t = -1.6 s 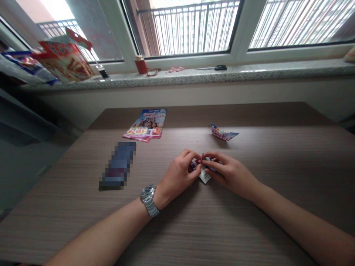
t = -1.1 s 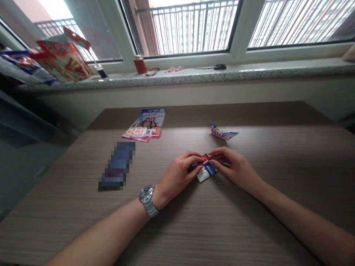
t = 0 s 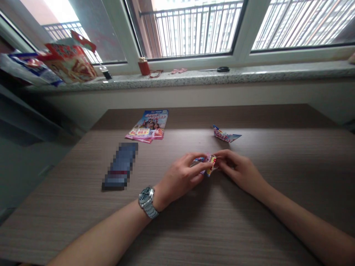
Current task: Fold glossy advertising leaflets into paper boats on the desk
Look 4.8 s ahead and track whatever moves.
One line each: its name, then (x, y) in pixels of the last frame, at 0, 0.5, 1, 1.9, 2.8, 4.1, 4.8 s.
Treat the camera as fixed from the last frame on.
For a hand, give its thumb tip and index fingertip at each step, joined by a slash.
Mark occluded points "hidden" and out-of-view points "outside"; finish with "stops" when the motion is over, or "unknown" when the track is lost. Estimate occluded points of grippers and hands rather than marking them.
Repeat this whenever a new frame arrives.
partly folded glossy leaflet: (207, 164) (206, 169) (206, 170) (204, 169) (206, 172) (209, 168) (213, 161)
left hand: (202, 173)/(214, 166) (204, 171)/(209, 160) (204, 167)/(206, 161) (203, 165)/(204, 162) (202, 172)/(210, 164) (199, 167)/(199, 165) (202, 162)/(199, 164)
right hand: (217, 162)/(213, 158) (215, 164)/(210, 160) (209, 172)/(205, 156) (212, 171)/(202, 163) (213, 169)/(211, 162) (217, 166)/(217, 163) (223, 160)/(221, 159)

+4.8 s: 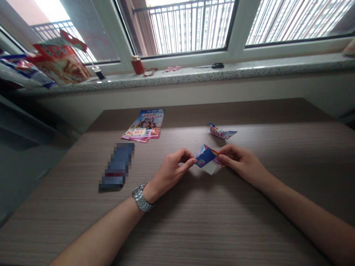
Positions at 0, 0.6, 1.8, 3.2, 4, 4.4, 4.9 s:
partly folded glossy leaflet: (208, 159) (206, 157) (201, 156) (205, 171) (204, 171) (204, 173) (205, 175)
left hand: (197, 160)/(194, 162) (194, 158)/(192, 157) (199, 160)/(191, 146) (202, 165)/(202, 161) (199, 163)/(202, 158) (201, 165)/(204, 160) (202, 167)/(206, 161)
right hand: (218, 157)/(216, 156) (218, 157)/(215, 155) (215, 166)/(211, 162) (212, 161)/(211, 163) (211, 162)/(211, 164) (210, 165)/(208, 171) (208, 168)/(207, 172)

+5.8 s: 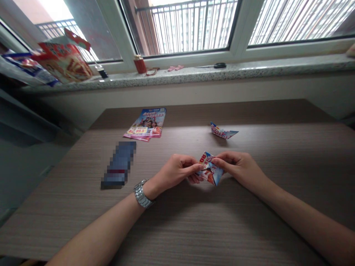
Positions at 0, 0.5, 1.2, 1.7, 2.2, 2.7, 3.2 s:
partly folded glossy leaflet: (209, 168) (209, 165) (211, 160) (205, 157) (206, 158) (207, 161) (206, 163)
left hand: (207, 168)/(203, 173) (203, 165)/(205, 164) (198, 164)/(204, 160) (199, 162)/(198, 159) (199, 160)/(200, 152) (200, 164)/(203, 159) (200, 163)/(202, 158)
right hand: (212, 161)/(211, 166) (216, 159)/(209, 159) (219, 154)/(214, 156) (216, 162)/(210, 160) (216, 160)/(211, 155) (219, 162)/(213, 159) (218, 165)/(212, 161)

